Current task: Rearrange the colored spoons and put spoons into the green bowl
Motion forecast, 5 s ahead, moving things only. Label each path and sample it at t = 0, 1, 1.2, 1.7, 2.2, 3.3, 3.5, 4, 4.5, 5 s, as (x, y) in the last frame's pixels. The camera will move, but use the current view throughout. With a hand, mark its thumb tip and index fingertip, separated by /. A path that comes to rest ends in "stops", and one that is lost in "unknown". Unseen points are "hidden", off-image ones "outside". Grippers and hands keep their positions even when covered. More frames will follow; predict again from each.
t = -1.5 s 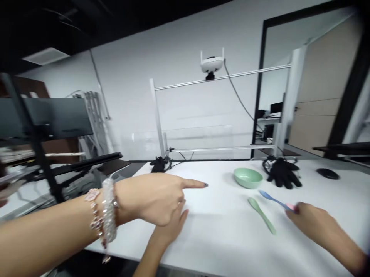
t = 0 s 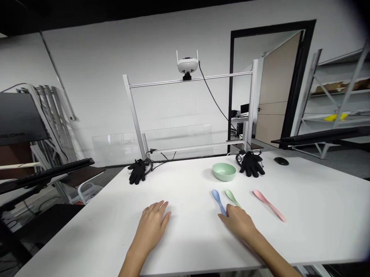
blue plastic spoon: (220, 204) (219, 203) (219, 203) (219, 203) (219, 202) (258, 200) (257, 200) (257, 200) (257, 200) (243, 191)
pink plastic spoon: (269, 205) (267, 202) (264, 200) (212, 203) (212, 207) (212, 207) (212, 207) (234, 195) (270, 201) (270, 201)
right hand: (223, 214)/(228, 219) (271, 204)/(274, 210) (264, 201)/(267, 209) (216, 205)/(216, 208) (216, 199)/(219, 204) (261, 202)/(264, 205) (245, 200)/(249, 202) (238, 199)/(240, 202) (263, 198)/(270, 203) (247, 196)/(247, 199)

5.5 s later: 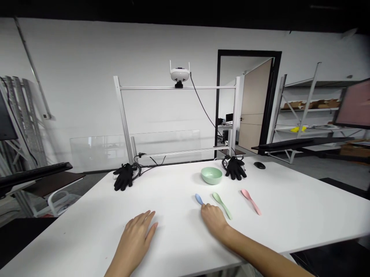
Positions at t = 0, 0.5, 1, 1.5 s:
pink plastic spoon: (251, 201) (252, 200) (210, 205) (209, 203)
right hand: (206, 213)/(204, 213) (253, 201)/(254, 204) (212, 203)/(212, 205) (205, 209)/(205, 206)

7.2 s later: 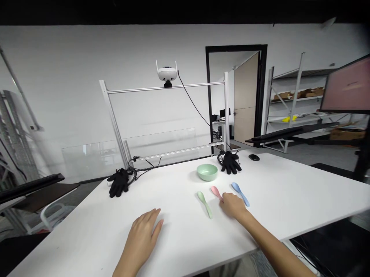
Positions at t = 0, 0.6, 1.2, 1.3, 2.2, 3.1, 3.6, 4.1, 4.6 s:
right hand: (225, 200)/(225, 203) (222, 197)/(225, 200) (208, 203)/(209, 205) (208, 202)/(210, 204) (207, 204)/(210, 205) (213, 201)/(216, 204) (225, 202)/(227, 205) (224, 200)/(227, 205) (239, 197)/(242, 200)

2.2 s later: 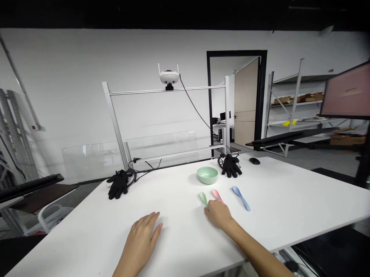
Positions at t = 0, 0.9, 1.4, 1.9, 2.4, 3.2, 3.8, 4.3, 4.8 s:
blue plastic spoon: (241, 198) (241, 198) (241, 198) (241, 198) (239, 198) (235, 198) stops
right hand: (207, 208)/(210, 209) (213, 205)/(217, 208) (225, 206)/(227, 209) (224, 204)/(228, 209) (240, 201)/(243, 205) (238, 201)/(240, 204) (234, 204)/(236, 203) (225, 208)/(224, 202) (225, 206)/(225, 201)

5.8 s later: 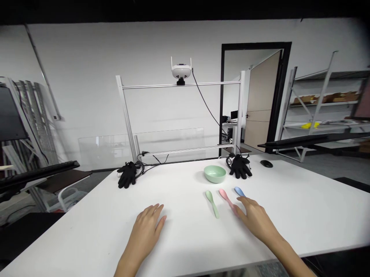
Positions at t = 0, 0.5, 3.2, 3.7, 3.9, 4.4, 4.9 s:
left hand: (163, 217)/(163, 207) (163, 218)/(164, 208) (169, 224)/(166, 199) (161, 223)/(160, 206) (161, 222)/(159, 206) (159, 216)/(159, 203) (149, 214)/(152, 191)

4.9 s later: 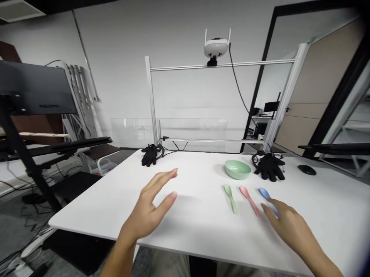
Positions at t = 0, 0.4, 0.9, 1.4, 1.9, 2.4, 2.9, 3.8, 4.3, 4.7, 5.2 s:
pink plastic spoon: (250, 200) (250, 200) (250, 200) (250, 200) (252, 197) (251, 196) (250, 167) (238, 168) (238, 170) (241, 169) (241, 169)
left hand: (173, 192)/(177, 172) (176, 196)/(175, 182) (180, 196)/(178, 184) (182, 194)/(179, 183) (182, 195)/(181, 184) (182, 196)/(181, 185) (181, 195)/(181, 185) (179, 193)/(179, 184) (178, 193)/(179, 184) (179, 191)/(179, 182) (181, 190)/(180, 181)
right hand: (264, 206)/(266, 201) (270, 206)/(269, 204) (267, 206)/(267, 202) (263, 202)/(263, 199) (251, 195)/(256, 204) (255, 200)/(255, 205) (251, 170)/(254, 174) (234, 168)/(243, 172) (235, 170)/(243, 171) (244, 164)/(248, 167) (250, 181)/(249, 175)

